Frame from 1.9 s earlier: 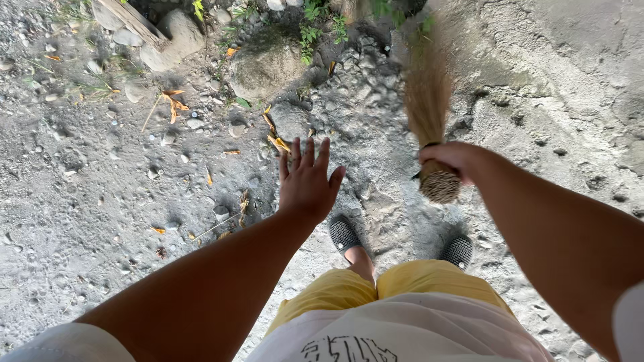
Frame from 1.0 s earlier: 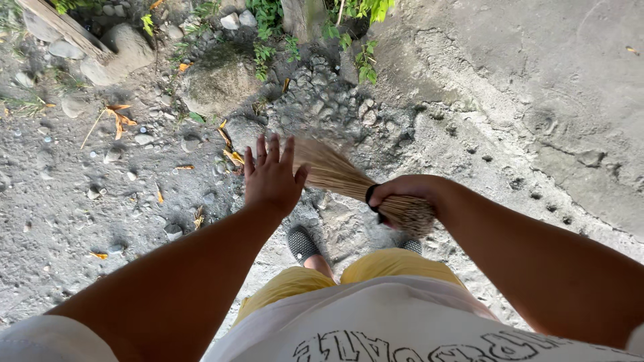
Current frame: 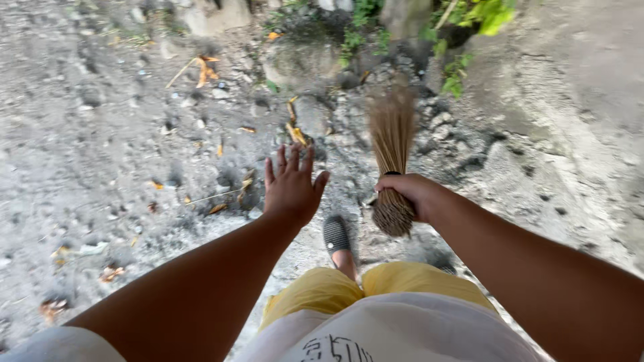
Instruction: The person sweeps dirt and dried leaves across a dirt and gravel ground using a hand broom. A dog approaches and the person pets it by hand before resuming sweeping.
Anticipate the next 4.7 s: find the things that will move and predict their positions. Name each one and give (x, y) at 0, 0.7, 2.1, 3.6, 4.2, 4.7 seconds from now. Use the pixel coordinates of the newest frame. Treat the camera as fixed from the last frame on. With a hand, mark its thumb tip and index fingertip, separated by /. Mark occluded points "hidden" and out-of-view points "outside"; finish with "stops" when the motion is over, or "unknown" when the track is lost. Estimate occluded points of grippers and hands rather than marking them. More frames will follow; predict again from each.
stick hand broom with black band: (392, 161) (401, 229) (293, 256) (216, 345) (260, 347) (206, 245)
left hand: (327, 172)/(309, 144) (340, 224)/(315, 197) (175, 307)/(162, 278) (174, 340)/(153, 343) (232, 346)/(208, 355) outside
right hand: (374, 185)/(377, 188) (383, 252)/(385, 255) (274, 278)/(282, 283) (222, 326)/(242, 332) (276, 339)/(298, 334) (213, 238)/(231, 233)

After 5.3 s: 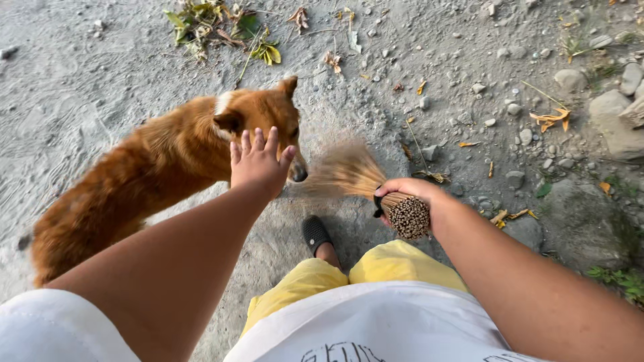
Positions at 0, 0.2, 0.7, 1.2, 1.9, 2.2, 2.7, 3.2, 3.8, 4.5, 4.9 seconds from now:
stick hand broom with black band: (367, 183) (390, 139) (369, 54) (344, 39) outside outside outside outside outside outside outside
pile of green and dried leaves: (216, 25) (216, 25) (216, 25) (216, 25) (216, 25) (216, 25) outside outside outside outside outside
left hand: (292, 146)/(272, 126) (285, 115)/(266, 97) (304, 94)/(289, 89) (255, 52)/(234, 55) outside outside outside outside outside/(84, 13) outside outside
right hand: (379, 192)/(381, 206) (386, 162)/(389, 166) (374, 78)/(373, 77) (349, 53)/(356, 61) outside outside outside outside outside outside outside

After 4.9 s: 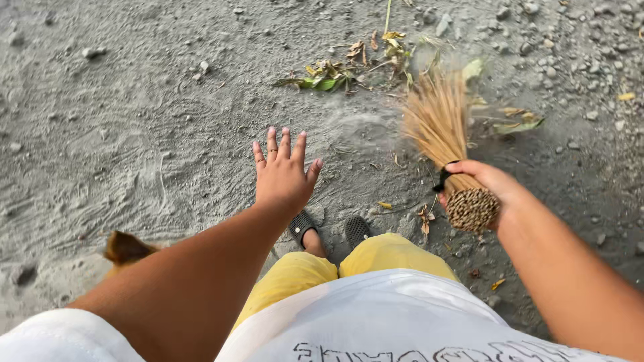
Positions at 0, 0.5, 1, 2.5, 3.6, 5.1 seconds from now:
stick hand broom with black band: (448, 151) (466, 182) (288, 89) outside outside outside
pile of green and dried leaves: (387, 70) (417, 58) (417, 58) (417, 58) outside (580, 1)
left hand: (320, 161)/(302, 132) (340, 117)/(325, 86) (264, 29)/(234, 9) outside outside outside
right hand: (451, 170)/(447, 179) (481, 188)/(470, 197) (310, 89)/(305, 105) outside outside outside

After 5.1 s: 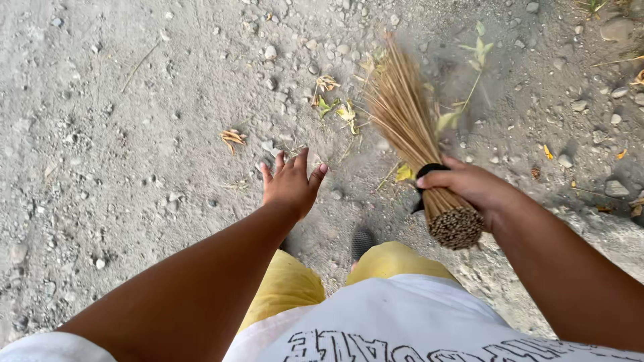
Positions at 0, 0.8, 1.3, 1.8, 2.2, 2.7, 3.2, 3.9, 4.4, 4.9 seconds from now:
stick hand broom with black band: (418, 146) (320, 104) (206, 200) (396, 176) (442, 245) (534, 249) (521, 179) (601, 164) outside outside
pile of green and dried leaves: (387, 106) (319, 62) (419, 105) stops
left hand: (325, 165)/(303, 148) (177, 126)/(172, 112) (232, 157)/(234, 128) (320, 169)/(324, 134) (430, 190)/(443, 152) unknown
right hand: (420, 183)/(419, 164) (339, 103)/(338, 119) (231, 201)/(224, 220) (408, 216)/(402, 225) (460, 228)/(447, 225) (545, 299)/(519, 292) (520, 166)/(506, 169) (591, 146)/(574, 152) outside outside

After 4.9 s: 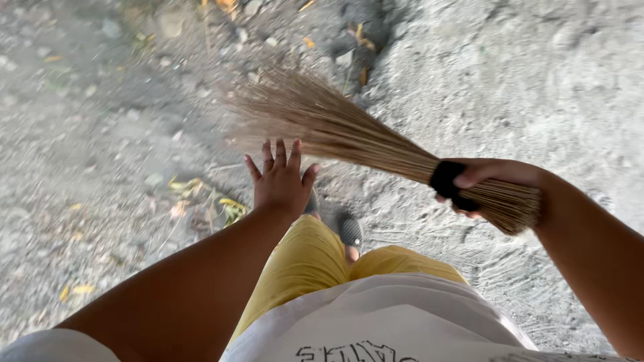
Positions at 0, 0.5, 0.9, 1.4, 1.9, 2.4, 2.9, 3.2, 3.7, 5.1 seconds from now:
stick hand broom with black band: (387, 153) (457, 127) (400, 119) (394, 107) (552, 64) (430, 29) outside outside outside outside
thin twig with dried leaves: (357, 45) (357, 45) (357, 45) (357, 45) (357, 45) (357, 45) (357, 45) outside hidden outside
left hand: (316, 166)/(295, 139) (330, 85)/(322, 54) (346, 55)/(346, 25) (362, 44)/(365, 14) (422, 23)/outside outside outside outside outside outside
right hand: (456, 182)/(430, 177) (438, 134)/(433, 145) (425, 157)/(415, 161) (381, 125)/(374, 140) (549, 102)/(537, 114) (462, 51)/(443, 64) (434, 9)/(431, 32) outside/(494, 3) outside/(476, 1) outside/(373, 5)

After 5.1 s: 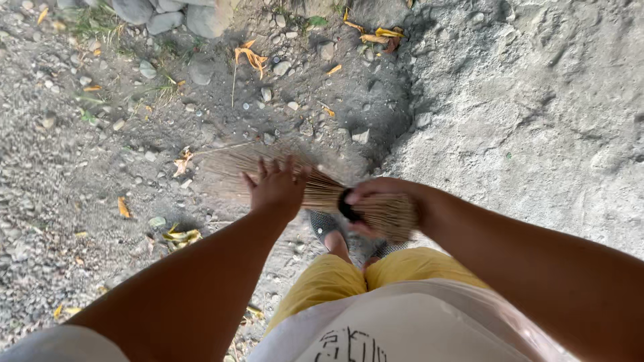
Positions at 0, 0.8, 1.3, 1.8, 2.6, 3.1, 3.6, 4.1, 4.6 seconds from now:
stick hand broom with black band: (327, 196) (376, 80) (397, 15) outside outside outside (363, 42) (255, 98) (255, 99)
curled yellow dried leaf cluster: (376, 35) (376, 35) (376, 35) (376, 35) (293, 84) (252, 121) (252, 121) (97, 162) outside
thin twig with dried leaves: (201, 156) (200, 150) (200, 150) (200, 150) (200, 150) (200, 150) (200, 150) (110, 91) (101, 102)
left hand: (310, 168)/(291, 152) (313, 79)/(299, 61) (347, 5)/outside outside outside (329, 1)/outside (287, 56)/(272, 42) (242, 100)/(227, 85) (250, 93)/(235, 79)
right hand: (351, 199)/(350, 214) (424, 95)/(416, 107) (439, 17)/(429, 36) (420, 20)/(424, 29) (398, 7)/(386, 7) (405, 2)/(408, 13) (381, 59)/(383, 77) (290, 100)/(295, 119) (286, 99)/(291, 120)

